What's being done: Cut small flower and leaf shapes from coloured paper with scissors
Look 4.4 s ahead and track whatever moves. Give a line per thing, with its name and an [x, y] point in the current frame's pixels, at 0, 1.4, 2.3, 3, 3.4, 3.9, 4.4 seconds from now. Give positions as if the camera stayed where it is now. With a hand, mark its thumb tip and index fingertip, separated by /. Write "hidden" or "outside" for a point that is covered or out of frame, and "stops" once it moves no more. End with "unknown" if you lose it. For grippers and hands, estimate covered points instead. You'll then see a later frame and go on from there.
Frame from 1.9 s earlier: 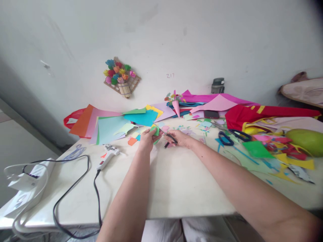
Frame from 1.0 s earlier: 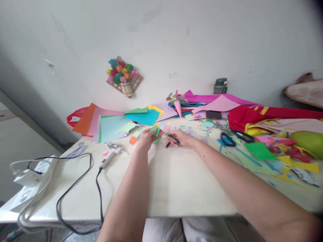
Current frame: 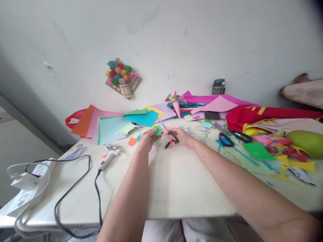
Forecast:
right hand: [165, 137]/[166, 136] [165, 130]/[168, 130] [163, 133]/[166, 138] [163, 133]/[166, 138] [162, 134]/[166, 138] stops

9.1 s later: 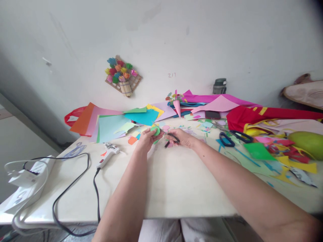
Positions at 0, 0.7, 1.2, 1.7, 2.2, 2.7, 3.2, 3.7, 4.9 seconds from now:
black-handled scissors: [170, 135] [170, 136] [170, 136] [176, 128] [171, 130] [170, 130] [166, 134] [172, 128] [169, 132]
small green paper piece: [156, 131] [155, 131] [154, 129] [155, 128] [165, 130] [166, 135] [163, 142] stops
small green paper piece: hidden hidden [155, 141] [155, 141] [155, 141] [155, 141] [152, 139] [151, 132] [160, 140]
left hand: [157, 130]/[157, 130] [158, 130]/[158, 130] [152, 129]/[154, 128] [156, 130]/[154, 130] [165, 131]/[162, 135] [156, 139]/[149, 139] [152, 138]/[149, 139] [151, 130]/[148, 130] [161, 137]/[157, 139]
right hand: [164, 136]/[168, 139] [164, 137]/[168, 140] [164, 137]/[170, 140] [169, 131]/[172, 125] [165, 133]/[168, 127] [168, 135]/[168, 130] [165, 140]/[165, 135] [169, 133]/[170, 129] [164, 135]/[165, 129]

